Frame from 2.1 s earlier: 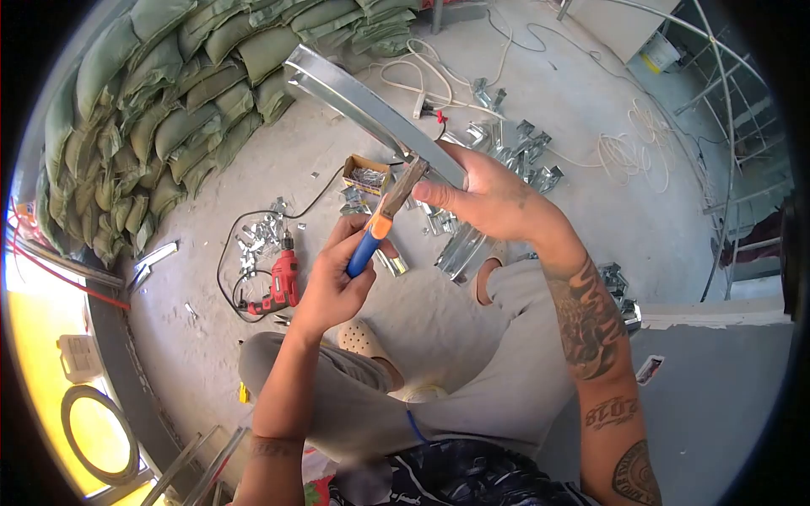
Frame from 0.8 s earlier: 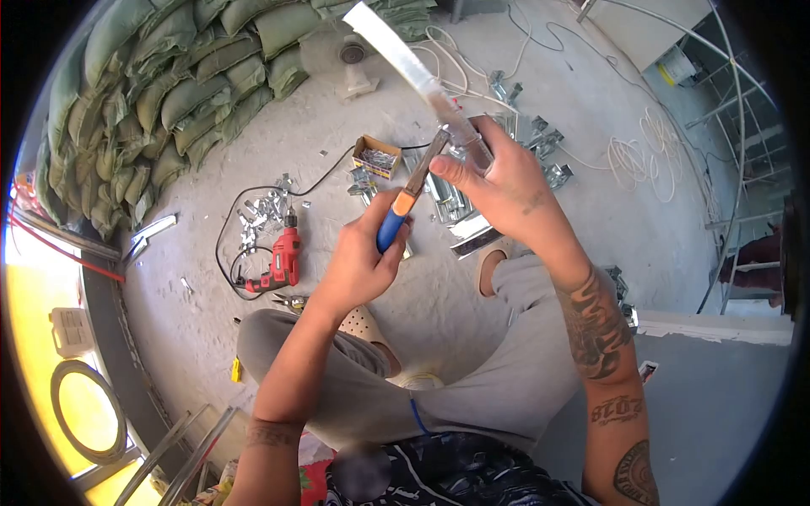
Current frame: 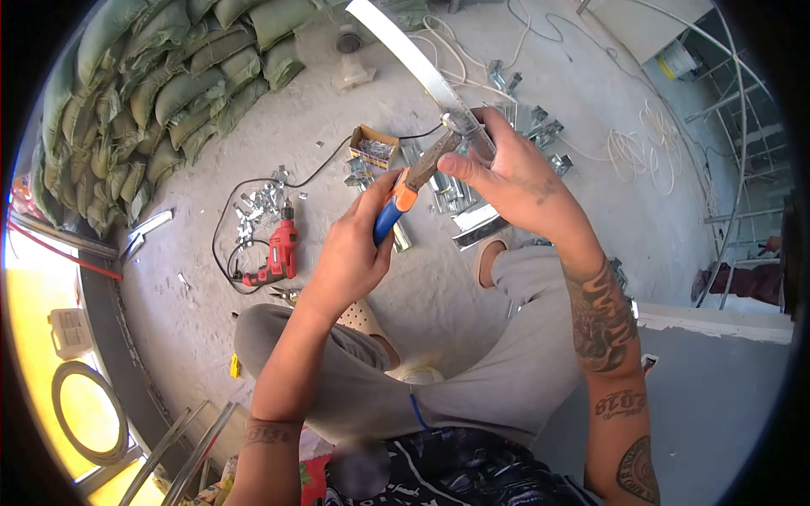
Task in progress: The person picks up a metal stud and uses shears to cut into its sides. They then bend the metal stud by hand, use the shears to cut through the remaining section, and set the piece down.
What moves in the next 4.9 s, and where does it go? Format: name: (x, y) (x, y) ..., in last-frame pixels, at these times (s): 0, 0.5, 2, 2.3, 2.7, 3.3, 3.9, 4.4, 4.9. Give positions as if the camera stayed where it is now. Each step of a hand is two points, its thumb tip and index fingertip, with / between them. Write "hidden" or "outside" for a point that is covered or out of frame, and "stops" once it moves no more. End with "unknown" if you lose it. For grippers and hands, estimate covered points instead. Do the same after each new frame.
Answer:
L-shaped metal stud: (458, 111) (467, 108) (511, 102) (507, 102) (442, 151) (408, 101) (411, 53) (405, 51) (418, 51)
blue and orange pliers: (406, 194) (412, 193) (326, 178) (332, 161) (345, 158) (358, 149) (403, 197) stops
left hand: (389, 225)/(395, 172) (405, 220)/(403, 185) (329, 202)/(335, 194) (330, 214)/(340, 174) (345, 206)/(360, 186) (393, 213)/(384, 176) (382, 255)/(419, 209) (393, 228)/(394, 192) (400, 228)/(396, 178)
right hand: (435, 165)/(471, 130) (436, 162)/(468, 126) (551, 78)/(464, 123) (543, 92)/(474, 118) (465, 163)/(429, 150) (397, 172)/(392, 153) (461, 145)/(442, 147) (442, 152)/(441, 135) (430, 150)/(452, 131)

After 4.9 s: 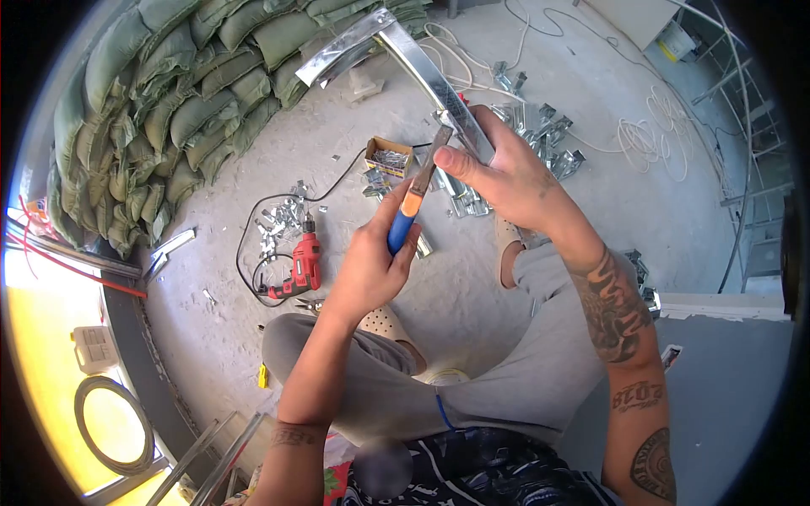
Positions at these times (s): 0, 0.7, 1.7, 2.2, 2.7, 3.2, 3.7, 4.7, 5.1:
L-shaped metal stud: (415, 63) (416, 85) (402, 86) (411, 84) (432, 101) (456, 82) (401, 95) (445, 84) (407, 153)
blue and orange pliers: (411, 202) (412, 203) (421, 207) (423, 203) (420, 202) (370, 186) (417, 209) (347, 188) (258, 194)
left hand: (415, 232)/(408, 185) (418, 239)/(413, 183) (422, 246)/(426, 210) (412, 243)/(421, 200) (409, 253)/(414, 203) (371, 245)/(376, 186) (400, 249)/(402, 180) (356, 244)/(375, 195) (265, 203)/(278, 173)
right hand: (434, 156)/(457, 135) (431, 164)/(456, 142) (429, 161)/(450, 158) (433, 160)/(457, 141) (492, 104)/(445, 140) (520, 90)/(441, 121) (449, 150)/(438, 145) (537, 83)/(440, 108) (475, 120)/(450, 148)

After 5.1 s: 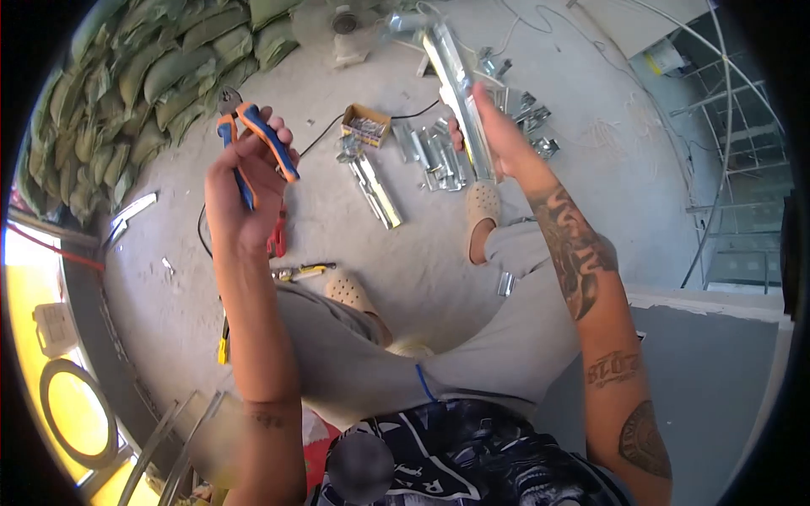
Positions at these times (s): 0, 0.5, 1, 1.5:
L-shaped metal stud: (456, 89) (428, 163) (333, 187) (374, 177)
blue and orange pliers: (248, 134) (243, 133) (248, 129) (231, 130)
left hand: (256, 143)/(272, 114) (242, 139)/(261, 110) (245, 132)/(266, 107) (228, 129)/(245, 99)
right hand: (477, 90)/(446, 114) (428, 178)/(430, 184) (343, 198)/(347, 205) (483, 140)/(503, 144)

